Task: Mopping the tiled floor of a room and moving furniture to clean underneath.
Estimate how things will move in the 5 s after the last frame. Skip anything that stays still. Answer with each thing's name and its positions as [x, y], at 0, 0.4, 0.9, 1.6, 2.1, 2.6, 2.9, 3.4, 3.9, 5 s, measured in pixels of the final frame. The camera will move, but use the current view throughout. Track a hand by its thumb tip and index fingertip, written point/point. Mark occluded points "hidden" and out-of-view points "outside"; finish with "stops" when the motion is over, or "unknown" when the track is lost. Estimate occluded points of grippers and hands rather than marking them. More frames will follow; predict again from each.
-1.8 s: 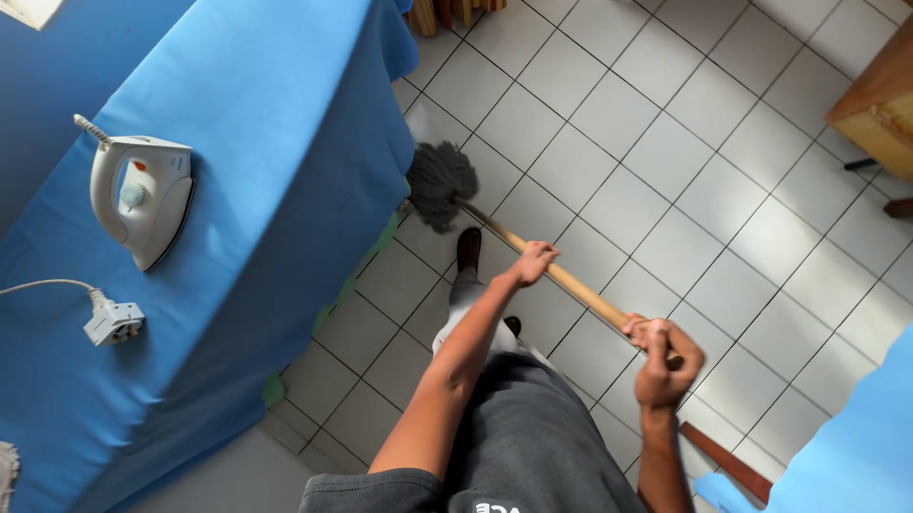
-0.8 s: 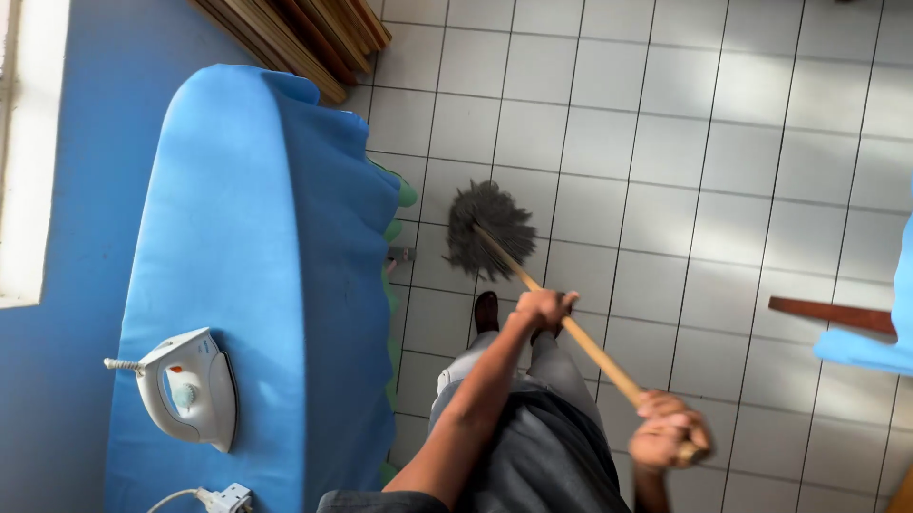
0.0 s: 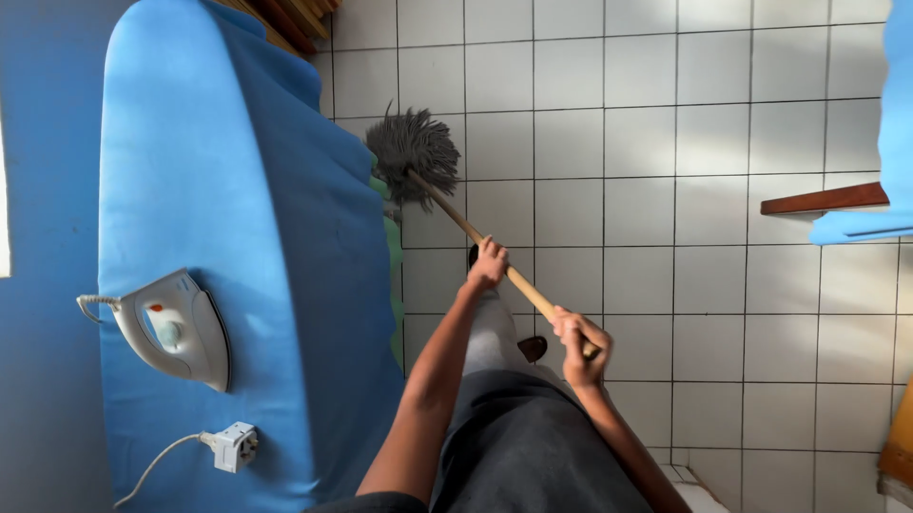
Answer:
grey string mop with wooden handle: [459, 219] [545, 281] [552, 214] [536, 137] [577, 234] [665, 337] [670, 273] [664, 139] [650, 202] [790, 169]
left hand: [506, 258]/[507, 252] [601, 299]/[604, 309] [579, 238]/[581, 242] [579, 230]/[564, 205] [626, 295]/[611, 277] [684, 344]/[680, 333] [657, 290]/[654, 283] [640, 224]/[637, 200] [631, 269]/[618, 267] [724, 222]/[716, 203]
right hand: [572, 324]/[564, 343] [749, 373]/[737, 402] [678, 319]/[669, 328] [587, 267]/[595, 277] [698, 378]/[685, 364] [861, 474]/[830, 495] [773, 421]/[768, 431] [676, 266]/[681, 276] [664, 358]/[665, 373] [785, 300]/[783, 317]

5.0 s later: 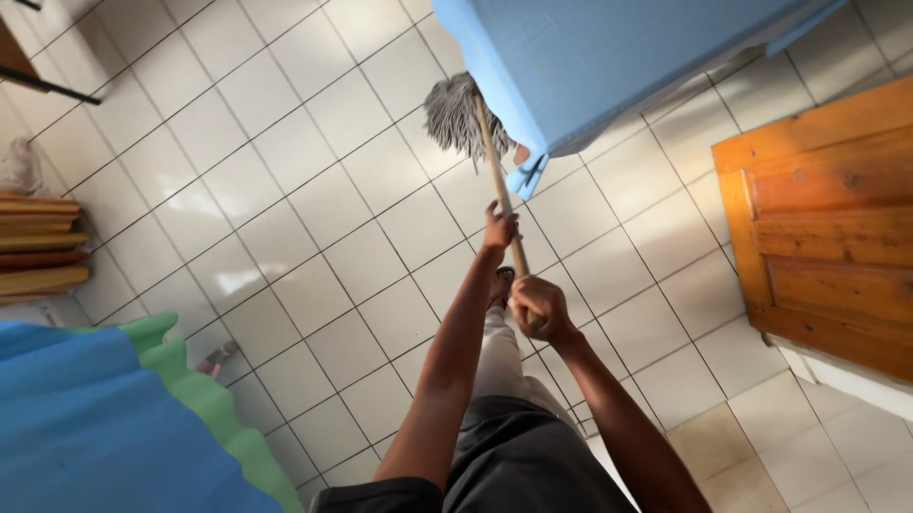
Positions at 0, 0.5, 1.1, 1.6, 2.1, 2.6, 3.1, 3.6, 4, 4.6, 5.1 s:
grey string mop with wooden handle: [492, 164] [573, 190] [524, 258] [482, 292] [512, 226] [565, 135] [567, 104] [564, 112] [548, 94] stops
left hand: [515, 214]/[504, 200] [654, 226]/[650, 241] [632, 270]/[625, 273] [523, 293]/[530, 294] [571, 213]/[582, 227] [646, 67]/[641, 80] [665, 93]/[641, 100] [652, 92]/[635, 99] [626, 126]/[608, 128] [525, 318]/[513, 310] [482, 459]/[477, 445]
right hand: [515, 302]/[528, 315] [762, 296]/[756, 303] [756, 264]/[760, 285] [630, 315]/[646, 334] [698, 241]/[713, 272] outside outside [669, 6]/[656, 16] [629, 101]/[624, 105] [532, 306]/[527, 307] [492, 459]/[490, 447]

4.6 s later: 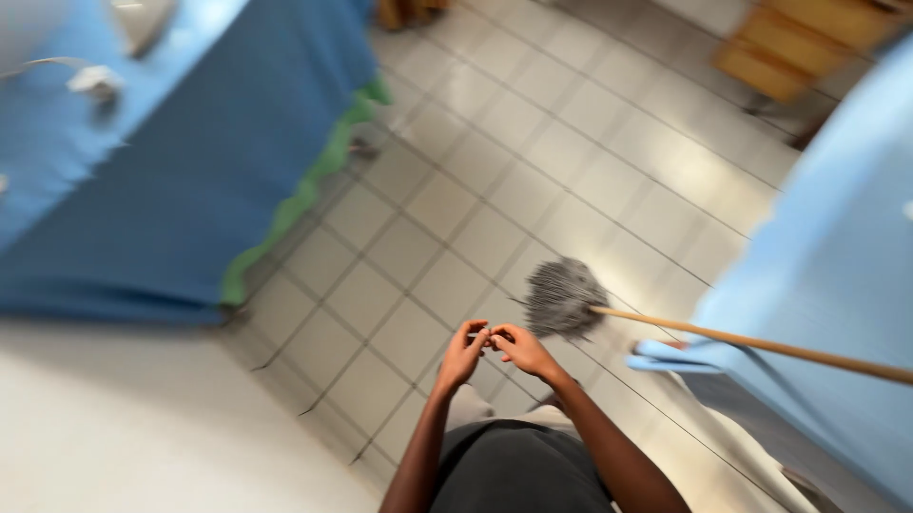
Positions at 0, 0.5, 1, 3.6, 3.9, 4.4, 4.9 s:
ironing board with blue cover: [164, 135] [164, 135] [164, 135] [267, 82] [284, 39] [292, 4] outside
left hand: [485, 331]/[484, 322] [344, 327]/[350, 323] [276, 270]/[283, 269] [161, 271]/[202, 286] [173, 173]/[215, 195] [189, 90]/[226, 119] [126, 92]/[147, 122]
right hand: [494, 337]/[488, 335] [350, 334]/[353, 333] [283, 242]/[287, 244] [360, 50]/[360, 55] [381, 16]/[381, 21] outside [318, 14]/[337, 16]

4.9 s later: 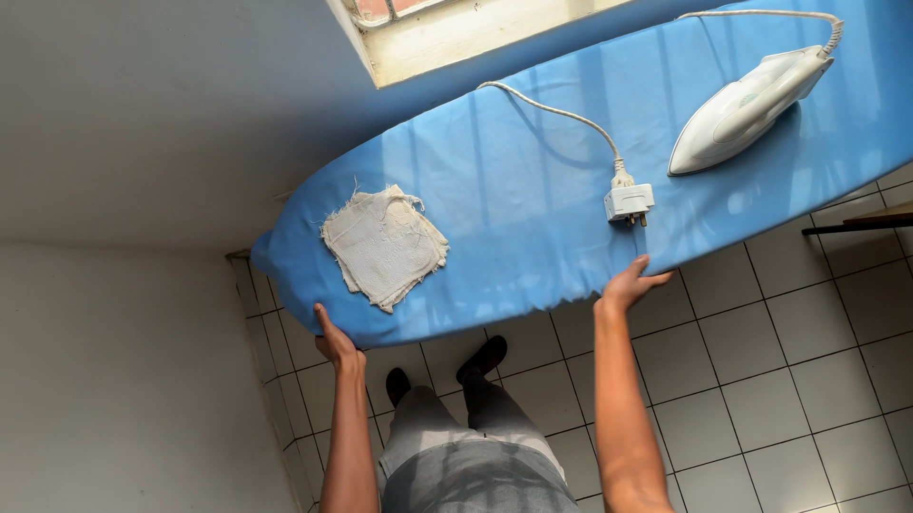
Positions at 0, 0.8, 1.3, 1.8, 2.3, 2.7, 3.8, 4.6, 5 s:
ironing board with blue cover: [599, 164] [528, 207] outside stops
left hand: [317, 307]/[329, 312] [327, 274]/[339, 269] [431, 428]/[435, 421] outside outside outside outside outside outside
right hand: [646, 258]/[671, 265] [527, 300]/[525, 292] [453, 460]/[450, 444] outside outside outside outside outside outside

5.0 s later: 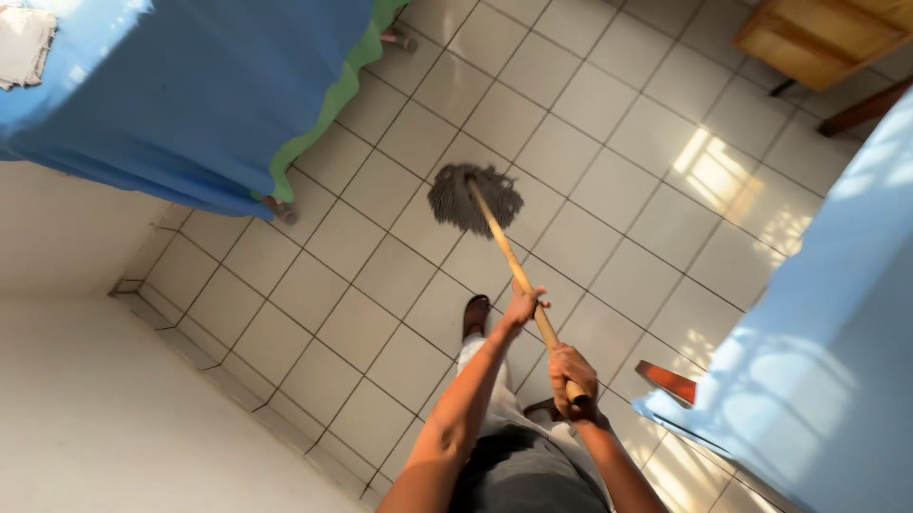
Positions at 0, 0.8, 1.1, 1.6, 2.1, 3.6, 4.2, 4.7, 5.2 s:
grey string mop with wooden handle: [504, 245] [481, 142] [482, 196] [474, 249] [412, 173] [323, 191] [326, 194] [322, 170] [308, 237]
left hand: [541, 284]/[524, 273] [511, 213]/[516, 213] [523, 228]/[522, 244] [521, 292]/[514, 308] [451, 216]/[447, 229] [347, 232]/[351, 239] [343, 215]/[351, 224] [345, 175]/[355, 196] [322, 258]/[323, 266]
right hand: [551, 364]/[554, 371] [506, 248]/[508, 239] [540, 279]/[526, 288] [553, 370]/[533, 383] [441, 246]/[435, 244] [302, 261]/[309, 258] [299, 266]/[310, 259] [317, 188]/[319, 194] [324, 303]/[327, 301]

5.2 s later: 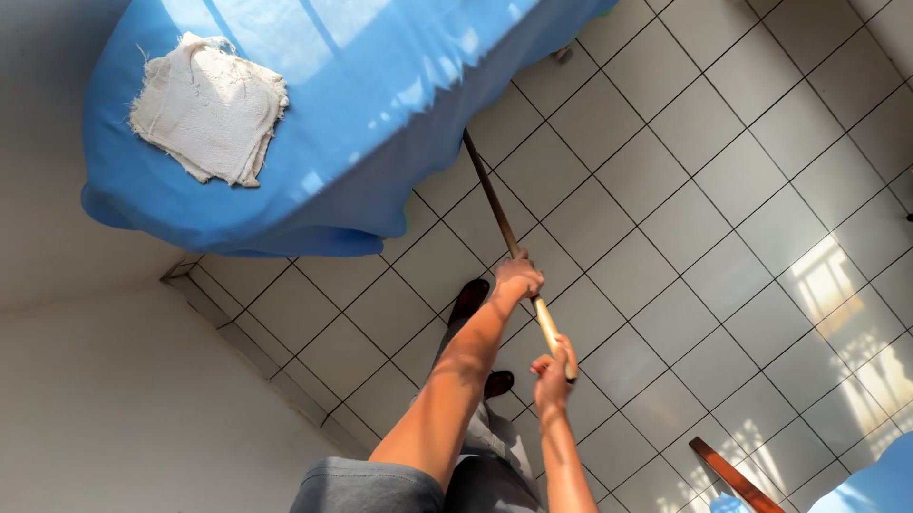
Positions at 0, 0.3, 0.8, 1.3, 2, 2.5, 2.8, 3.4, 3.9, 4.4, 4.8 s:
grey string mop with wooden handle: [504, 225] [497, 248] [472, 206] [471, 256] [405, 354] [326, 347] [330, 295] [365, 334] [366, 341] [352, 414] [348, 482]
left hand: [538, 271]/[527, 271] [544, 280]/[535, 292] [507, 236]/[507, 234] [541, 297]/[529, 289] [475, 356]/[475, 372] [391, 351]/[399, 348] [397, 304]/[404, 299] [446, 344]/[455, 349] [432, 330]/[442, 328] [431, 381]/[441, 376] [427, 417]/[422, 406]
right hand: [561, 343]/[556, 335] [635, 380]/[624, 374] [580, 295]/[568, 289] [611, 393]/[608, 383] [565, 473]/[556, 470] outside/[391, 510] [408, 395]/[398, 397] [518, 495]/[508, 490] [498, 417]/[483, 419] [501, 443]/[484, 454] outside

